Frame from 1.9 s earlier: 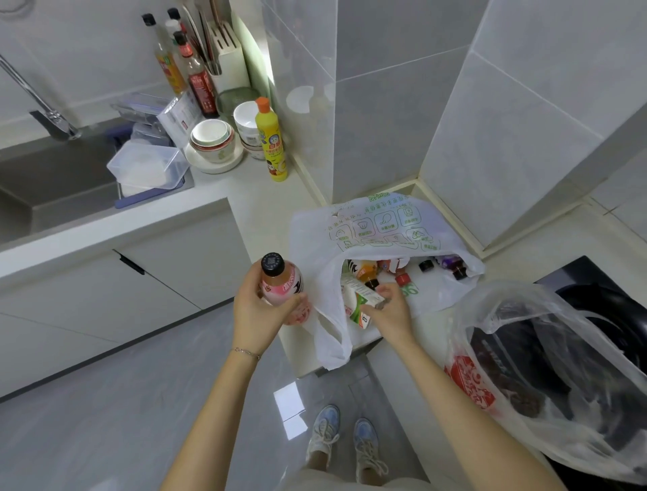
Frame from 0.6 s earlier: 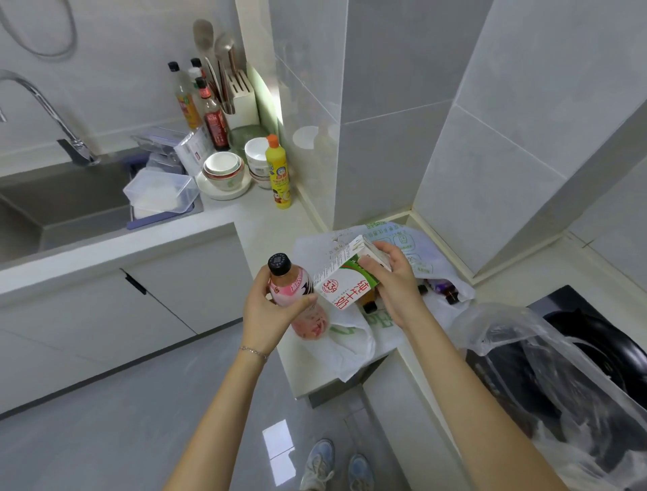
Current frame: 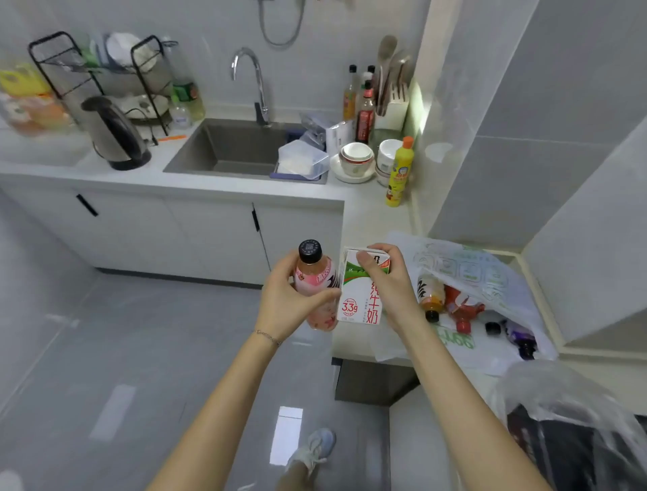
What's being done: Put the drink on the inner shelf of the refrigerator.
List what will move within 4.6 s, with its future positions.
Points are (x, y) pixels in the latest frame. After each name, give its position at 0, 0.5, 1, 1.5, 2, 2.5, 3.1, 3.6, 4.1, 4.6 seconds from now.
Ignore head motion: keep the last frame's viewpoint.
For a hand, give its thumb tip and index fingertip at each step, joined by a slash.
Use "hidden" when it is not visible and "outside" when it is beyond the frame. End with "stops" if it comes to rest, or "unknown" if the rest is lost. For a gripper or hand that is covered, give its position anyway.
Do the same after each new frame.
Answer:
pink drink bottle with black cap: (317, 286) outside hidden hidden hidden hidden hidden hidden hidden hidden
white and green milk carton with red lettering: (364, 285) (174, 434) hidden hidden hidden hidden hidden hidden hidden hidden
left hand: (340, 292)/(321, 261) outside unknown
right hand: (358, 254)/(367, 249) (137, 425)/(146, 385) unknown

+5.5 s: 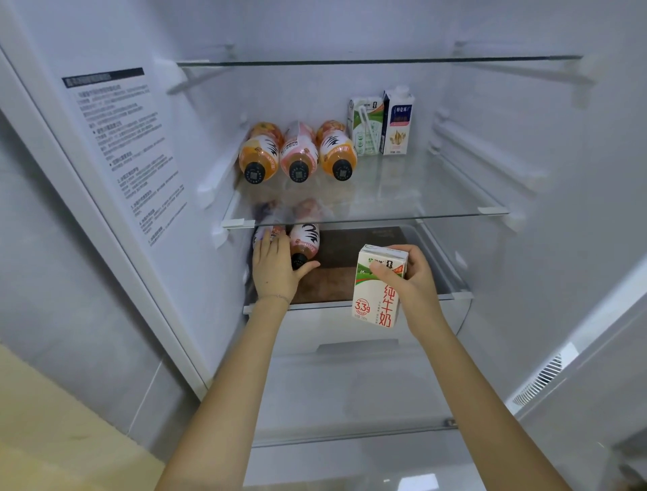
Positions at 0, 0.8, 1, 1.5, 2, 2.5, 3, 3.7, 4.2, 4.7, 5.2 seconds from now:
white and green milk carton with red lettering: (379, 285) (383, 290) (389, 287) (432, 181) (428, 169) (431, 147) (425, 132) (428, 126) stops
left hand: (318, 261)/(282, 233) (315, 262)/(308, 228) (331, 264)/(316, 231) (358, 193)/(344, 167) (368, 167)/(350, 131) (389, 168)/(371, 127) (375, 141)/(356, 104) (368, 146)/(351, 111) (377, 150)/(359, 114) (378, 150)/(360, 111) (385, 183)/(370, 142)
right hand: (370, 265)/(385, 251) (375, 268)/(392, 254) (381, 267)/(398, 251) (431, 144)/(460, 137) (419, 157)/(448, 137) (421, 165)/(444, 147) (411, 149)/(431, 142) (412, 144)/(430, 141) (399, 144)/(418, 130) (388, 144)/(404, 128) (416, 171)/(450, 130)

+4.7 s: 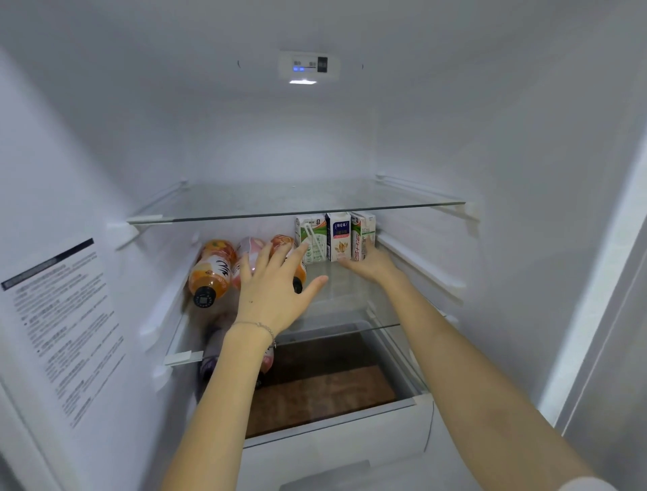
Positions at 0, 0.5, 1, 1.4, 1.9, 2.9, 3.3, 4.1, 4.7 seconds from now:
left hand: (324, 272)/(305, 236) (333, 305)/(316, 265) (473, 434)/(446, 346) outside unknown
right hand: (333, 257)/(345, 240) (359, 291)/(382, 252) (501, 454)/(527, 356) unknown

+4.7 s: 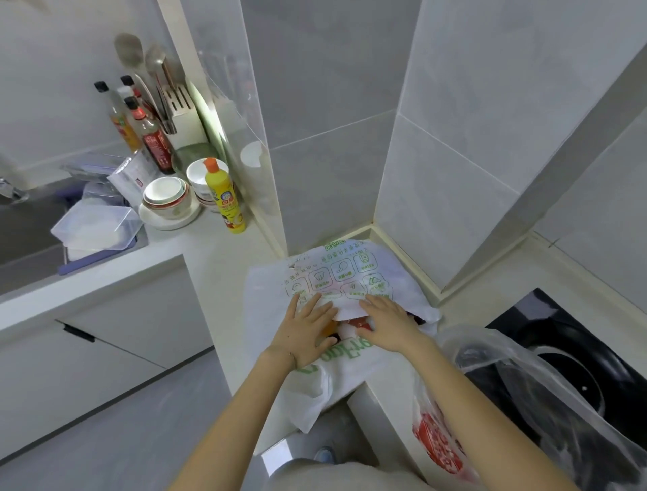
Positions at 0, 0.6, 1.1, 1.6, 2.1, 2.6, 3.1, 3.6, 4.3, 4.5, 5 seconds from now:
orange drink bottle with black cap: (330, 327) (330, 327) (330, 321) (315, 291) (311, 300) (312, 299) (311, 301) (310, 300) (311, 367) (294, 456) hidden
red watermelon drink bottle with red cap: (358, 323) (358, 323) (358, 323) (351, 310) (349, 315) (348, 292) (351, 301) (351, 303) (369, 356) (367, 427) hidden
left hand: (336, 336)/(337, 302) (324, 327)/(328, 289) (293, 341)/(326, 310) (328, 306)/(312, 275) (327, 307)/(310, 281) (329, 309)/(310, 284) (330, 309)/(309, 285) (330, 309)/(308, 287) (333, 368)/(302, 338) (318, 444)/(270, 412) unknown
right hand: (355, 327)/(360, 296) (355, 323)/(360, 284) (358, 323)/(362, 295) (354, 331)/(365, 318) (352, 336)/(359, 324) (350, 300)/(362, 296) (344, 290)/(355, 281) (337, 317)/(358, 279) (349, 370)/(368, 316) (347, 444)/(362, 374) unknown

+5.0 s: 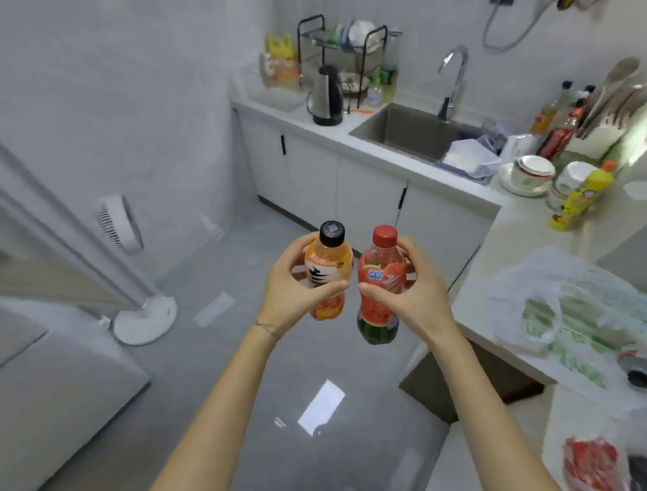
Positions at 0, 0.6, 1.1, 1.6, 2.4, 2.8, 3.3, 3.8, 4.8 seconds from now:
orange drink bottle with black cap: (328, 271) outside outside outside outside outside outside outside outside
red watermelon drink bottle with red cap: (381, 284) outside outside outside outside outside outside outside outside
left hand: (347, 282)/(327, 236) outside outside outside outside outside outside outside outside
right hand: (359, 286)/(384, 237) outside outside outside outside outside outside outside outside

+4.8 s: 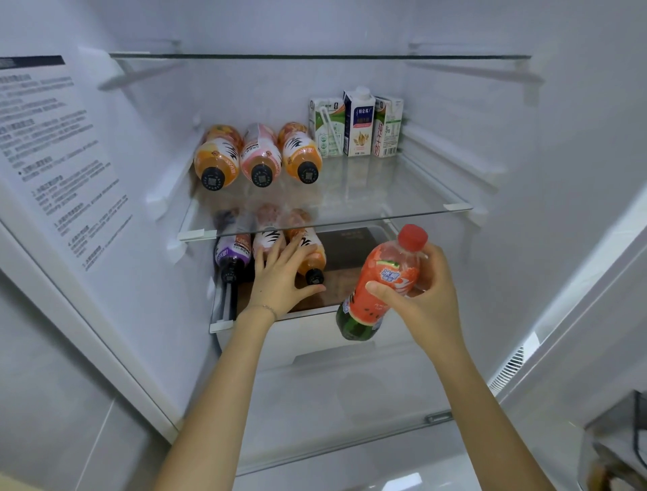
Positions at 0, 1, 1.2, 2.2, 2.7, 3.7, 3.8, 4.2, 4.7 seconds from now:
red watermelon drink bottle with red cap: (381, 283) (367, 246) (361, 246) (336, 242) (335, 239) (340, 235) (340, 235) (340, 235) hidden
left hand: (323, 282)/(314, 244) (316, 265)/(299, 234) (316, 263)/(305, 227) (344, 257)/(337, 228) (316, 264)/(305, 226) (345, 303)/(331, 260) (376, 319)/(358, 270) outside unknown
right hand: (367, 288)/(401, 244) (358, 254)/(402, 225) (348, 265)/(385, 232) (326, 270)/(341, 229) (330, 273)/(337, 230) (372, 335)/(381, 266) (398, 363)/(408, 286) outside unknown

